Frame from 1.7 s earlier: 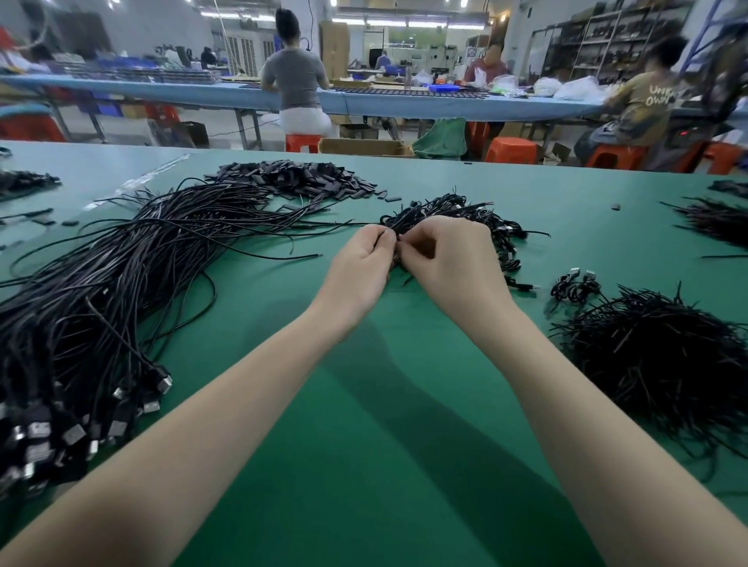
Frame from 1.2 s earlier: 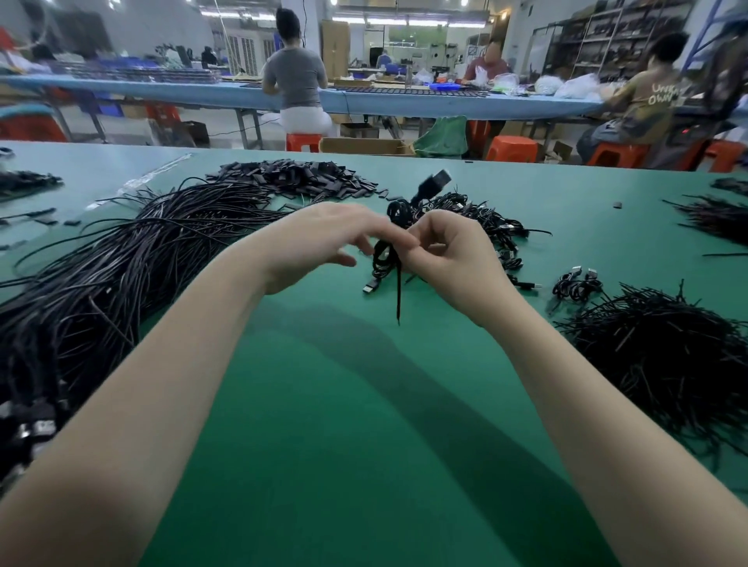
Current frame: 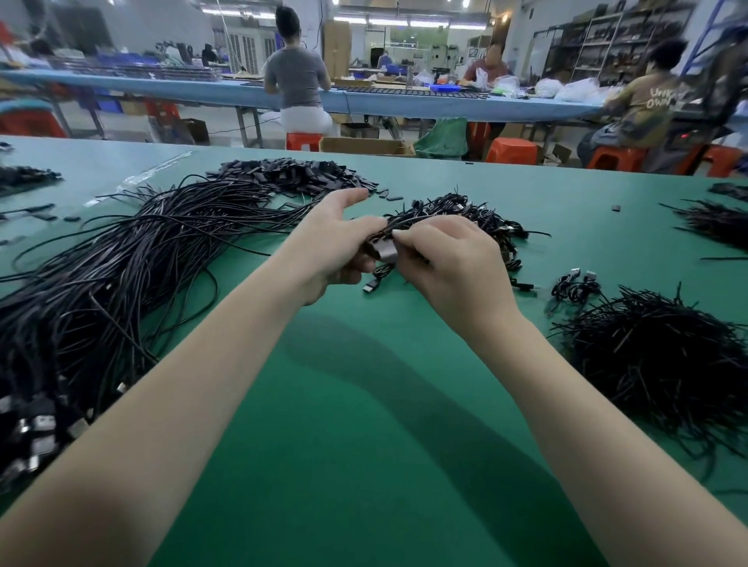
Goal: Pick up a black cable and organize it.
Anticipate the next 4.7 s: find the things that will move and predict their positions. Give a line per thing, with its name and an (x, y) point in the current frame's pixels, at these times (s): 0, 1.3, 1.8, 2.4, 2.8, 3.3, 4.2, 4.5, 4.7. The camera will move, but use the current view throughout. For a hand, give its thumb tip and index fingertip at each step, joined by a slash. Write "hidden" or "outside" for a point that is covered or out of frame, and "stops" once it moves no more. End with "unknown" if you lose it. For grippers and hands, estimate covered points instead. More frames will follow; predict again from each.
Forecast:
black USB cable: (383, 243) (390, 240) (394, 237) (459, 188) hidden hidden hidden hidden hidden
black USB cable: hidden hidden hidden hidden hidden hidden (390, 230) (505, 283) (498, 275)
left hand: (381, 219)/(382, 198) (402, 208)/(409, 211) (406, 204)/(405, 246) (331, 264)/(307, 282) (139, 273)/(122, 263) (127, 288)/(69, 285) (405, 213)/(385, 247) (361, 235)/(359, 222) (357, 247)/(351, 240)
right hand: (405, 243)/(406, 237) (413, 234)/(409, 220) (414, 229)/(414, 222) (458, 202)/(471, 182) (393, 312)/(409, 286) (394, 315)/(402, 301) (368, 230)/(358, 192) (434, 198)/(429, 223) (441, 246)/(445, 263)

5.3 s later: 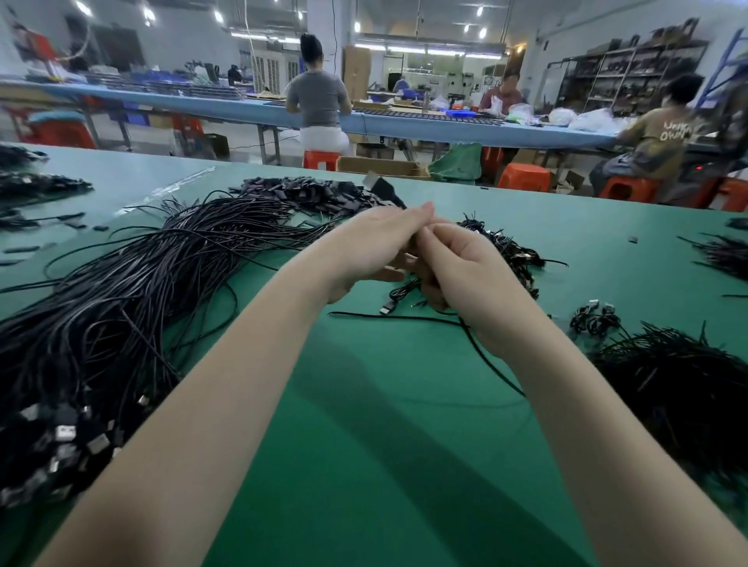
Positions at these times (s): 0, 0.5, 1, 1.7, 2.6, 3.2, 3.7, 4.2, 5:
black USB cable: (465, 327) (424, 258) (368, 257) (360, 278) (409, 253) (424, 251) (438, 260) (445, 334) (397, 308)
left hand: (431, 204)/(450, 245) (409, 219)/(401, 293) (353, 113)/(352, 169) (411, 244)/(410, 308) (425, 194)/(430, 233) (439, 210)/(443, 244) (436, 239)/(448, 261) (421, 342)/(413, 345) (395, 320)/(392, 344)
right hand: (417, 227)/(403, 258) (436, 237)/(449, 278) (409, 276)/(422, 312) (429, 256)/(450, 292) (429, 222)/(411, 255) (398, 250)/(395, 244) (431, 276)/(429, 295) (446, 335)/(456, 346) (535, 372)/(542, 370)

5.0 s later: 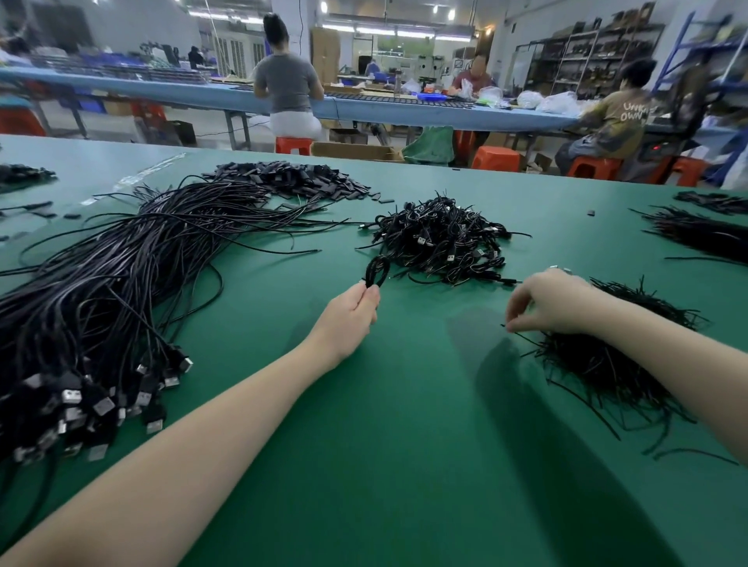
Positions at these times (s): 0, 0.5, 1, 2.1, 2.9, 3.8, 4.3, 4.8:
black USB cable: (375, 276) (375, 275) hidden (383, 274) (382, 279) (384, 271) (382, 280) (381, 291)
black twist tie: (514, 332) (383, 286) (391, 305) (383, 288) (389, 284) stops
left hand: (374, 286)/(372, 309) (380, 289)/(370, 306) (394, 308)/(385, 309) (376, 278)/(379, 279) (376, 259)/(390, 282) (386, 275)/(388, 276) (382, 298)/(397, 278) (384, 267)/(379, 260)
right hand: (500, 327)/(506, 325) (384, 282)/(390, 282) (388, 299)/(393, 303) (383, 291)/(384, 293) (396, 279)/(398, 287) (402, 283)/(399, 282) (410, 280)/(403, 273) (406, 281)/(395, 276)

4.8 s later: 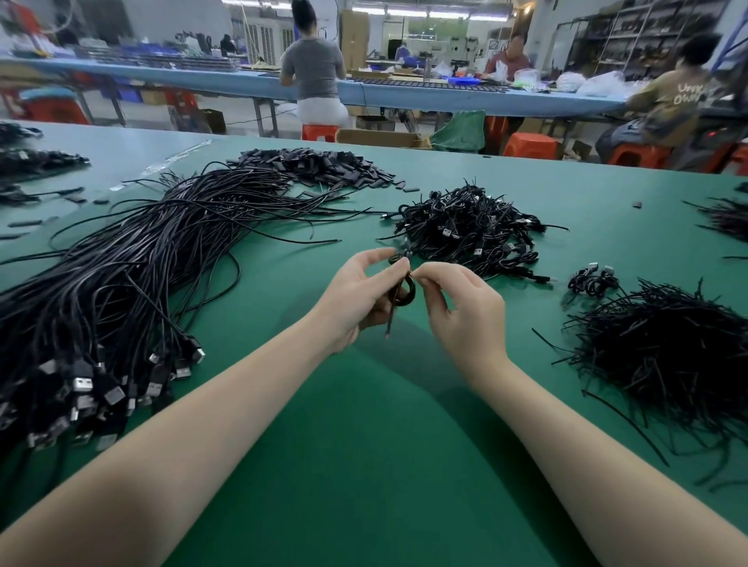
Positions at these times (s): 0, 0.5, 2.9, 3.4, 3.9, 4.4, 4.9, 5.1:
black USB cable: hidden hidden (259, 133) (473, 310) (440, 336) (414, 294) (359, 251) (383, 218)
left hand: (406, 261)/(400, 253) (417, 289)/(417, 285) outside/(325, 13) (424, 240)/(407, 252) (384, 149)/(425, 182) (440, 219)/(444, 297) (420, 184)/(420, 292) (396, 166)/(435, 214)
right hand: (429, 276)/(416, 270) (429, 276)/(428, 266) (438, 273)/(450, 250) (450, 220)/(457, 234) (401, 245)/(391, 272) (442, 211)/(445, 262) (415, 262)/(459, 282) (439, 199)/(417, 228)

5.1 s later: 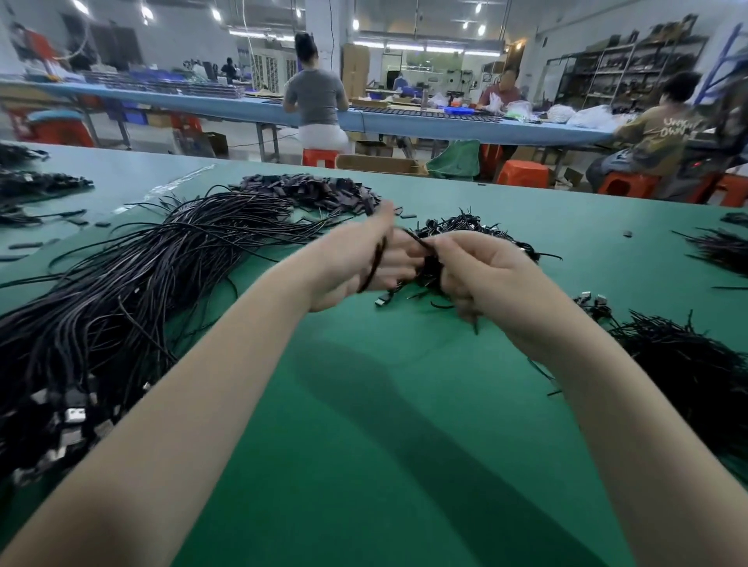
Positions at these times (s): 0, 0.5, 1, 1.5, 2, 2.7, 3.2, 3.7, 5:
black USB cable: (381, 251) (382, 298) (379, 266) (389, 276) (408, 270) (441, 318) (457, 345) (381, 280) (453, 330)
black twist tie: (541, 371) hidden hidden hidden hidden hidden hidden (528, 369) (435, 316)
left hand: (394, 202)/(431, 247) (427, 243)/(436, 316) (392, 182)/(398, 204) (405, 232)/(401, 275) (418, 223)/(429, 254) (405, 314)/(436, 284) (430, 361)/(426, 357) (380, 292)/(382, 313) (434, 337)/(417, 338)
right hand: (435, 235)/(414, 262) (438, 246)/(439, 278) (407, 272)/(388, 282) (402, 279)/(389, 282) (384, 275)/(390, 294) (425, 317)/(436, 343) (446, 350)/(469, 346) (520, 374)/(544, 372) (431, 315)/(446, 313)

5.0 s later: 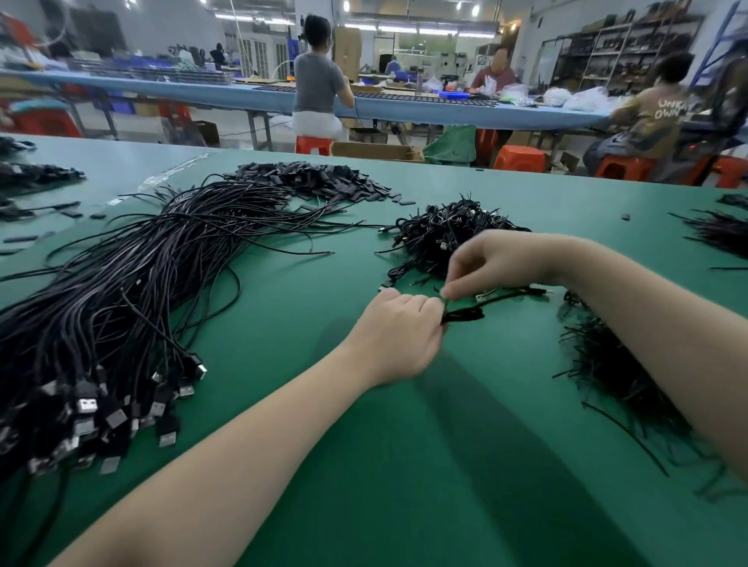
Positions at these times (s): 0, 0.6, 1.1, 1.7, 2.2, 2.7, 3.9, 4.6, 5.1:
black USB cable: (458, 314) (405, 267) (409, 273) (415, 278) (412, 300) (415, 290) (399, 298) (465, 206) hidden
black twist tie: (444, 299) (410, 287) (413, 288) (419, 283) (422, 290) (424, 287) hidden hidden hidden
left hand: (440, 321)/(423, 323) (400, 278)/(404, 286) (403, 281)/(406, 292) (404, 278)/(420, 281) (406, 303)/(425, 285) (416, 275)/(411, 266) (398, 306)/(402, 304) (398, 311)/(415, 312) (398, 316)/(418, 319)
right hand: (438, 300)/(452, 297) (409, 286)/(408, 295) (415, 290)/(415, 295) (426, 288)/(427, 295) (430, 294)/(426, 296) (436, 288)/(432, 291) (426, 292)/(416, 291) (474, 211)/(479, 186) (174, 349)/(193, 353)

